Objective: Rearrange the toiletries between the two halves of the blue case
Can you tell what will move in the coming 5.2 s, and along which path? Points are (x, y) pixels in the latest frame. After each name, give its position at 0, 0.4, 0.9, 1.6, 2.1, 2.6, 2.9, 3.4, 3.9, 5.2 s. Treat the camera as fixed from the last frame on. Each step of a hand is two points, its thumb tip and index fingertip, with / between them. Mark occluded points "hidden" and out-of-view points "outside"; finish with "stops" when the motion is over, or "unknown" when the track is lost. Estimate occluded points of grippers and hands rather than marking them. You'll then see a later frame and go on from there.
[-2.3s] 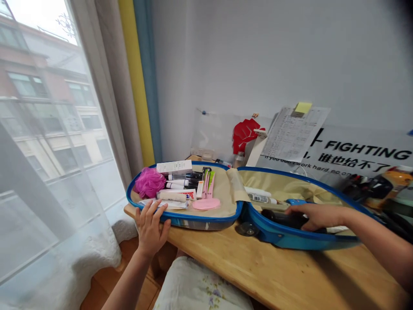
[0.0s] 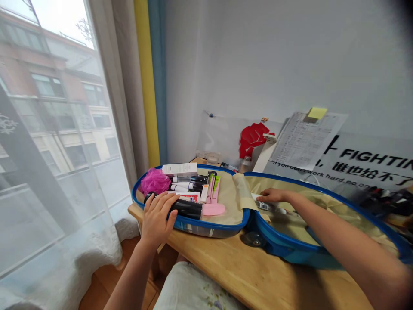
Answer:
white tube: (260, 198) (261, 197) (248, 168) (180, 196) (176, 195) stops
small clear labeled bottle: (270, 208) (270, 208) (270, 208) (270, 208) (270, 208) (268, 206) (268, 199) (239, 166) (183, 188) (181, 190)
right hand: (254, 199)/(261, 201) (258, 200)/(263, 199) (252, 171)/(250, 173) (186, 197)/(180, 195) (226, 168)/(223, 170) (274, 211)/(263, 207) (275, 206)/(269, 201) (240, 169)/(239, 165) (192, 192)/(186, 183) (278, 182)/(276, 184)

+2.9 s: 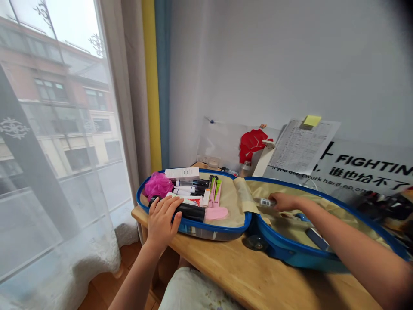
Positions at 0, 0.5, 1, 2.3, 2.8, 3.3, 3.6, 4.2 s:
small clear labeled bottle: (268, 203) (240, 170) (187, 192) stops
small blue packet: (303, 217) (303, 217) (303, 217) (303, 217) (304, 215) (294, 186) (213, 172) (179, 183)
right hand: (276, 210)/(269, 205) (241, 173)/(240, 169) (195, 196)/(189, 187) (277, 187)/(276, 188) (294, 194)/(294, 192) (290, 175)/(291, 177) (216, 178)/(214, 170) (180, 185)/(182, 180)

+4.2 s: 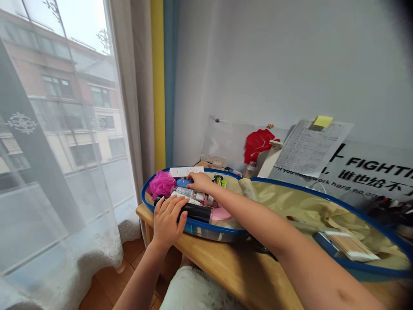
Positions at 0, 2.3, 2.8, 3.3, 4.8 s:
thin small makeup brush: (295, 220) (286, 214) (267, 180) hidden (216, 199)
right hand: (185, 184)/(187, 179) (276, 207)/(277, 205) (265, 181)/(261, 182) unknown

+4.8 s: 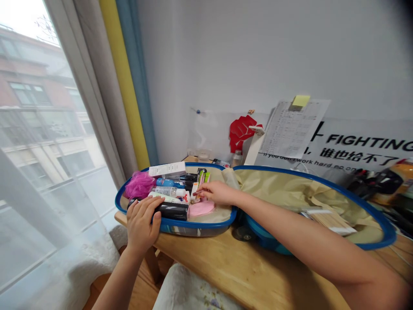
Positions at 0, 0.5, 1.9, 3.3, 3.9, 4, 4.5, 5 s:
pack of cotton swabs: (331, 221) (331, 221) (331, 221) (316, 209) (198, 191) (199, 193) stops
white and blue box: (308, 215) (308, 215) (308, 215) (308, 215) (308, 215) (308, 215) (308, 215) (318, 220)
right hand: (202, 193)/(195, 194) (202, 200)/(195, 199) (203, 198)/(197, 201) (304, 204)/(308, 196) (207, 201)/(200, 189) (207, 204)/(200, 192) (232, 177)/(227, 170) (303, 224)/(307, 216)

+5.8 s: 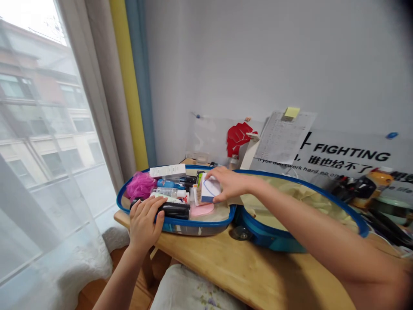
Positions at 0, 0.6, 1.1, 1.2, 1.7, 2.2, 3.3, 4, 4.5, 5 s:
white and blue box: (210, 189) (197, 196) (203, 197) (203, 197) (203, 197) (203, 197) (182, 181) (204, 168) (289, 229) (293, 235)
open blue case: (235, 205) (235, 205) (235, 205) (235, 205) (221, 202) (198, 195) stops
left hand: (161, 210)/(166, 200) (162, 210)/(166, 199) (179, 216)/(184, 200) (204, 225)/(209, 213) (190, 215)/(192, 212) (163, 205)/(168, 201) (177, 183)/(162, 178) (195, 172)/(184, 160) (280, 237)/(271, 218) (287, 246)/(280, 223)
right hand: (215, 202)/(205, 181) (200, 213)/(193, 192) (280, 207)/(271, 197) (299, 229)/(290, 218) (283, 242)/(278, 241) (253, 239)/(246, 237) (330, 248)/(313, 232) (333, 253)/(317, 236) stops

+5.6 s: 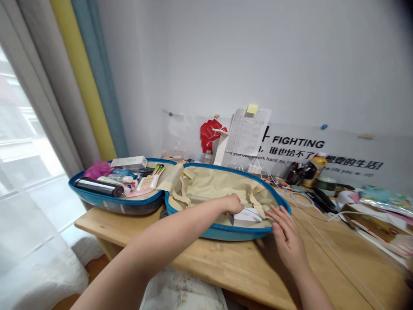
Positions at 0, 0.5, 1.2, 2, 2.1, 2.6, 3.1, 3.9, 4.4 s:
long white carton: (129, 163) (129, 163) (135, 161) (219, 187) (221, 194) (215, 203) (214, 207) stops
left hand: (245, 208)/(238, 201) (170, 160)/(171, 156) (137, 165)/(136, 160) (220, 192)/(226, 175) (221, 199)/(227, 183) (216, 208)/(222, 192) (216, 214)/(220, 199) (181, 173)/(186, 167) (111, 194)/(120, 178)

